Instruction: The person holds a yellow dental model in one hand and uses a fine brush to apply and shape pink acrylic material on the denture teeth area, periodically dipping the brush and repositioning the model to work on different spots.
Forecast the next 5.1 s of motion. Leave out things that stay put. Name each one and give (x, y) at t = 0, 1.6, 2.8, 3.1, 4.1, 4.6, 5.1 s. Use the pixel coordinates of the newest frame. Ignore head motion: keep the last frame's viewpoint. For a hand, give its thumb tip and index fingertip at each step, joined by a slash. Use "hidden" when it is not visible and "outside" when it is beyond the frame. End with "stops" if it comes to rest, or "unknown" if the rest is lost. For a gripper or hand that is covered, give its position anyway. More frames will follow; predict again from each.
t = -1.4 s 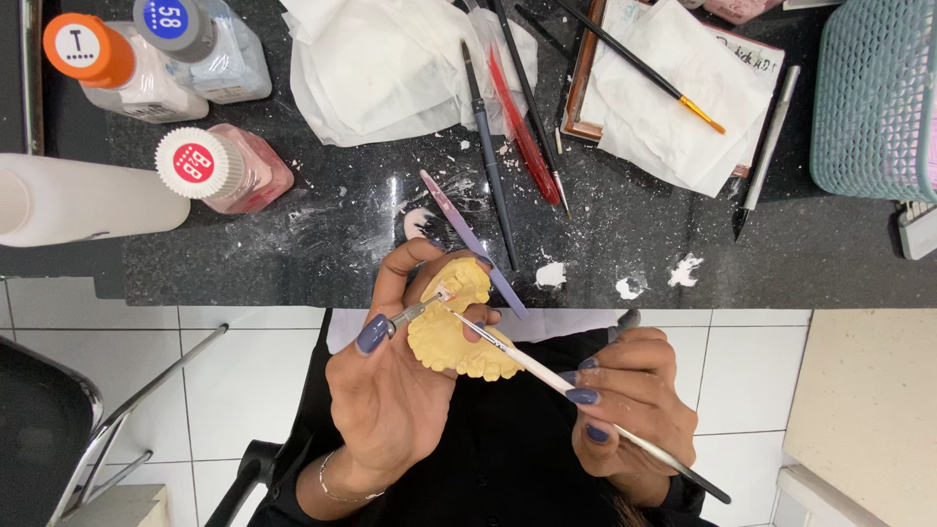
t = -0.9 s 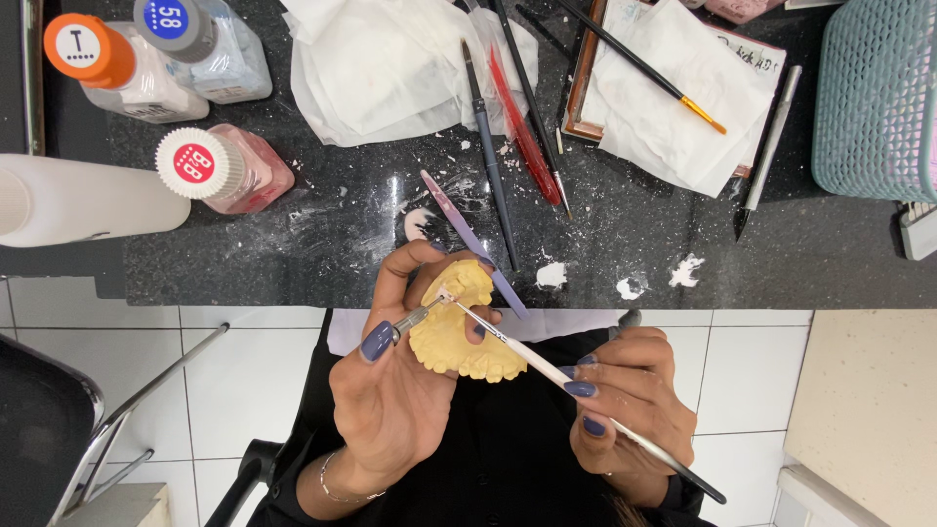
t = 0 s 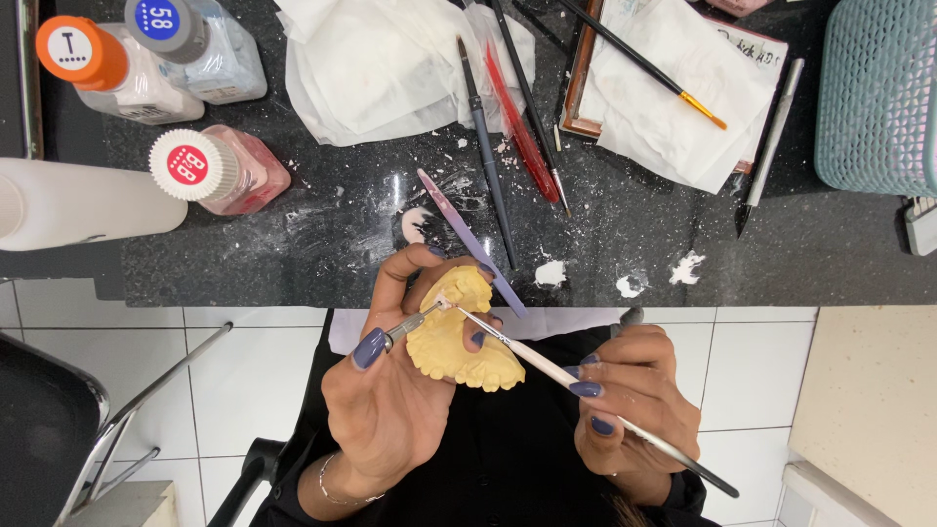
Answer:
yellow dental model with metal driver: (449, 335) (394, 305) (366, 304) (369, 305) (452, 345) (457, 348) (462, 345)
white-handled fine brush: (591, 398) hidden (563, 282) (562, 281) (602, 369) (590, 403) (588, 416)
left hand: (371, 336)/(436, 256) (308, 309)/(371, 233) (269, 313)/(334, 236) (282, 309)/(339, 237) (366, 336)/(440, 259) (368, 335)/(444, 261) (381, 339)/(450, 261)

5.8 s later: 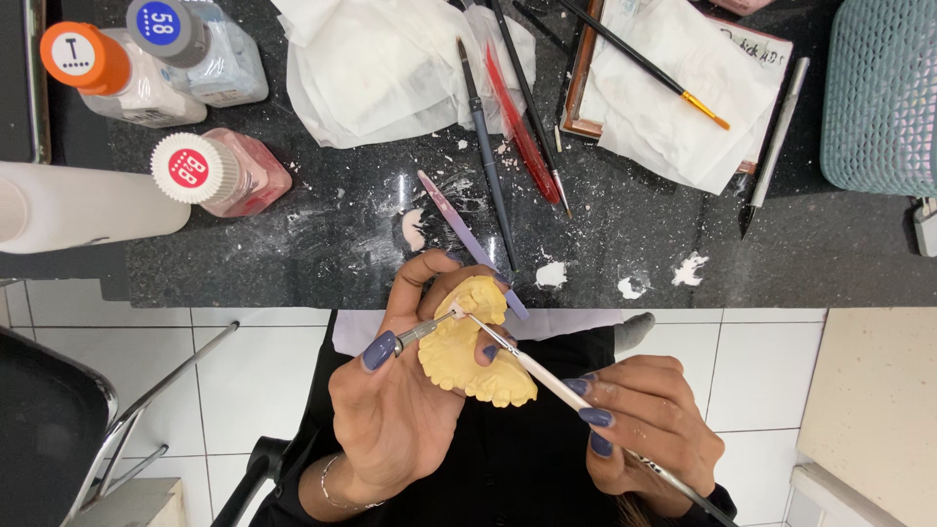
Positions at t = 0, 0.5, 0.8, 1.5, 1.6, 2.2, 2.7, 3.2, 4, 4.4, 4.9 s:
yellow dental model with metal driver: (461, 347) (463, 347) (464, 349) (466, 347) (465, 350) (467, 347) (471, 344) (475, 344) (371, 310) (373, 313) (366, 307)
white-handled fine brush: (593, 416) (593, 422) (592, 418) (591, 422) (591, 422) (599, 424) (600, 422) (600, 425) (553, 300) (572, 277) (552, 282)
left hand: (382, 343)/(451, 262) (386, 342)/(453, 262) (392, 350)/(452, 262) (396, 350)/(454, 265) (395, 349)/(456, 266) (403, 357)/(454, 264) (445, 388)/(459, 268) (460, 389)/(464, 272) (323, 345)/(335, 239) (334, 343)/(341, 239) (370, 345)/(335, 232)
right hand: (595, 423)/(612, 417) (597, 431)/(613, 422) (599, 431)/(614, 423) (599, 435)/(617, 426) (598, 432)/(616, 425) (613, 437)/(625, 432) (617, 441)/(629, 435) (626, 448)/(636, 437) (538, 292)/(543, 278) (576, 280)/(569, 270) (543, 281)/(546, 268)

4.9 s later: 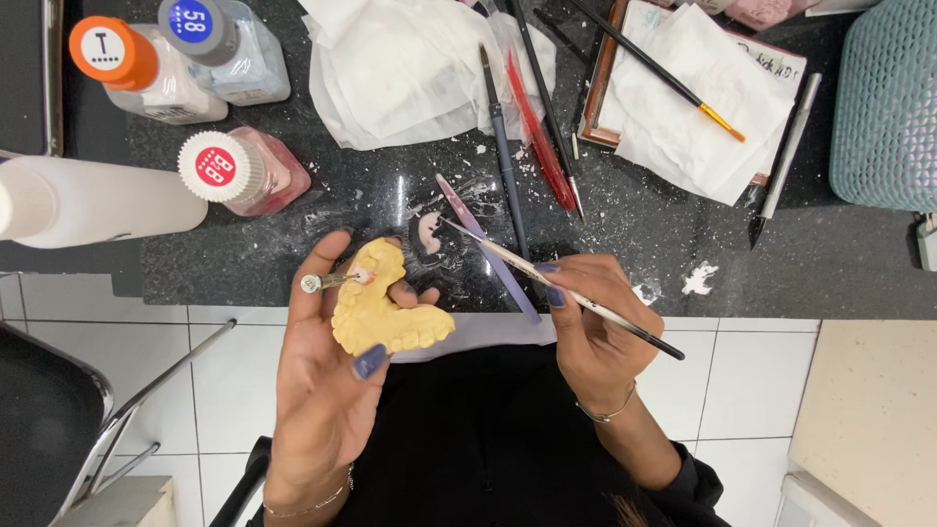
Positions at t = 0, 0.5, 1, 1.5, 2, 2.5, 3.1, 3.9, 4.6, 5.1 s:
yellow dental model with metal driver: (375, 307) (373, 318) (424, 340) (437, 284) (464, 292) (474, 300) (468, 297) (505, 375) (504, 379) (508, 382)
white-handled fine brush: (559, 287) (568, 274) (721, 356) (730, 329) (745, 324) (732, 338) (740, 329) (772, 393) (764, 431) (756, 422)
left hand: (379, 346)/(345, 232) (403, 371)/(360, 243) (423, 401)/(449, 271) (392, 267)/(480, 251) (419, 282)/(470, 255) (447, 319)/(486, 262) (423, 299)/(462, 235) (466, 375)/(542, 310) (486, 418)/(524, 305) (497, 421)/(529, 312)
right hand: (550, 286)/(554, 273) (572, 275)/(565, 263) (775, 373)/(745, 360) (780, 353)/(755, 347) (801, 354)/(767, 341) (782, 364)/(752, 355) (788, 349)/(766, 343) (820, 399)/(790, 380) (791, 440)/(779, 419) (763, 427)/(767, 413)

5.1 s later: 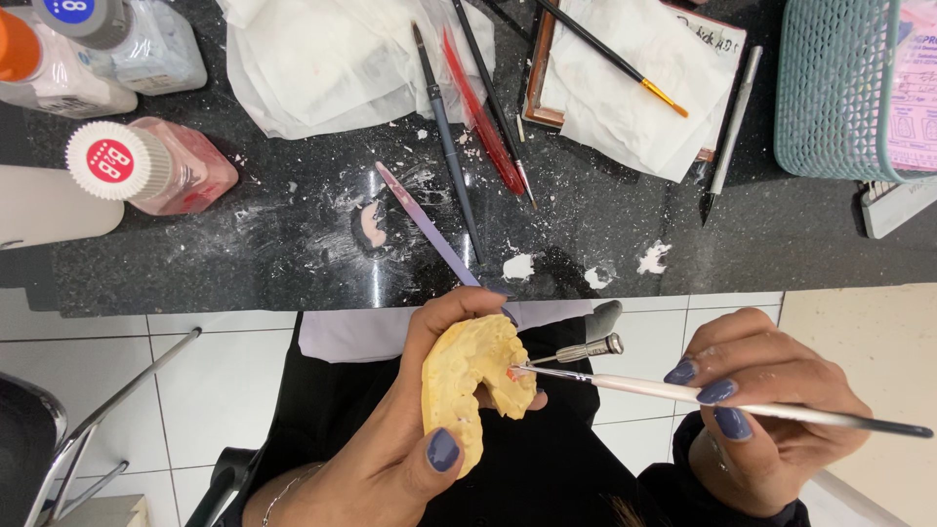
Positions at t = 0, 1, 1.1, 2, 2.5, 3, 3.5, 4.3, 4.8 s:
yellow dental model with metal driver: (466, 376) (457, 371) (457, 371) (450, 373) (449, 373) (420, 344) (427, 359) (432, 356) (427, 350)
white-handled fine brush: (717, 398) (652, 450) (659, 447) (640, 450) (611, 455) (612, 481) (562, 449) (566, 441) (562, 436)
left hand: (447, 418)/(490, 303) (478, 436)/(480, 312) (478, 436)/(481, 312) (466, 434)/(474, 314) (466, 434)/(472, 316) (418, 396)/(440, 287) (436, 408)/(444, 291) (450, 417)/(450, 297) (445, 398)/(440, 285)
right hand: (723, 402)/(727, 388) (670, 470)/(692, 470) (673, 469)/(695, 463) (673, 502)/(690, 491) (650, 507)/(664, 493) (688, 516)/(687, 493) (594, 490)/(615, 489) (580, 485)/(601, 495) (582, 477)/(600, 491)

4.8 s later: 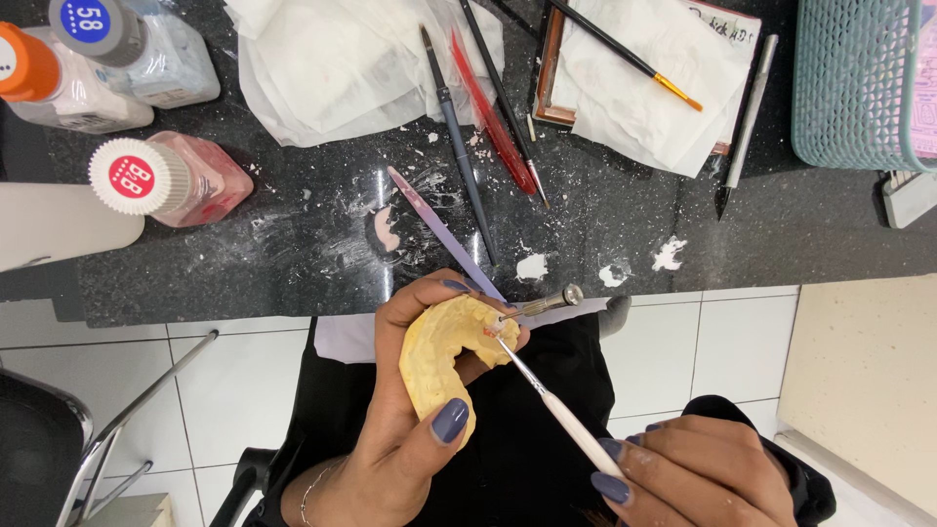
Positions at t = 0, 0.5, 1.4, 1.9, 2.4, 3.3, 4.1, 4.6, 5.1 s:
yellow dental model with metal driver: (442, 351) (441, 349) (440, 349) (364, 266) (336, 226) (348, 270) (434, 331) (426, 334) (425, 338)
white-handled fine brush: (578, 433) (574, 430) (573, 428) (755, 298) (730, 299) (688, 301) (697, 372) (667, 424) (660, 433)
left hand: (462, 399)/(453, 285) (465, 404)/(448, 285) (468, 406)/(445, 285) (365, 298)/(350, 215) (302, 263)/(326, 179) (314, 311)/(345, 209) (456, 392)/(445, 265) (441, 391)/(427, 266) (441, 395)/(426, 268)
right hand: (600, 474)/(618, 488) (584, 468)/(610, 480) (581, 465)/(609, 473) (744, 306)/(796, 301) outside (670, 297)/(666, 279) (697, 388)/(679, 351) (706, 458)/(705, 425) (656, 441)/(649, 418)

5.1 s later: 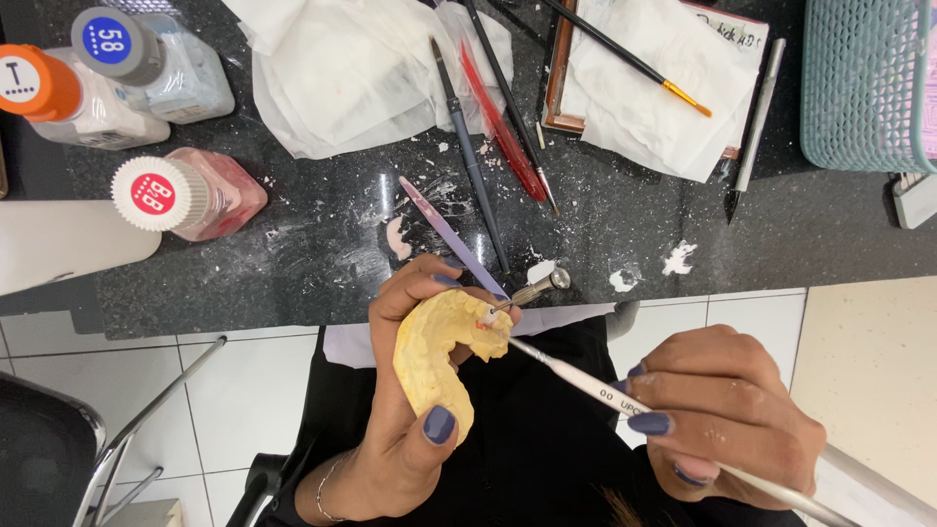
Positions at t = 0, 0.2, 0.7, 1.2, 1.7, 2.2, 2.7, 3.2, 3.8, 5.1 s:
yellow dental model with metal driver: (436, 346) (434, 346) (432, 357) (435, 355) (304, 298) (307, 299) (356, 333) (435, 366) (440, 362) (446, 389)
white-handled fine brush: (674, 438) (670, 437) (673, 437) (670, 436) (585, 324) (548, 300) (634, 272) (678, 311) (694, 299) (652, 337)
left hand: (454, 403)/(436, 274) (451, 404)/(433, 275) (448, 414)/(431, 284) (456, 406)/(437, 283) (314, 345)/(259, 248) (329, 340)/(270, 255) (387, 416)/(346, 287) (415, 409)/(457, 299) (461, 483)/(485, 302) (323, 384)/(471, 323)
right hand: (670, 446)/(662, 423) (667, 452)/(649, 426) (683, 455)/(684, 424) (672, 447)/(670, 426) (580, 323)/(569, 307) (534, 297)/(523, 282) (643, 275)/(633, 268) (688, 326)/(673, 311) (713, 306)/(697, 297) (658, 351)/(657, 333)

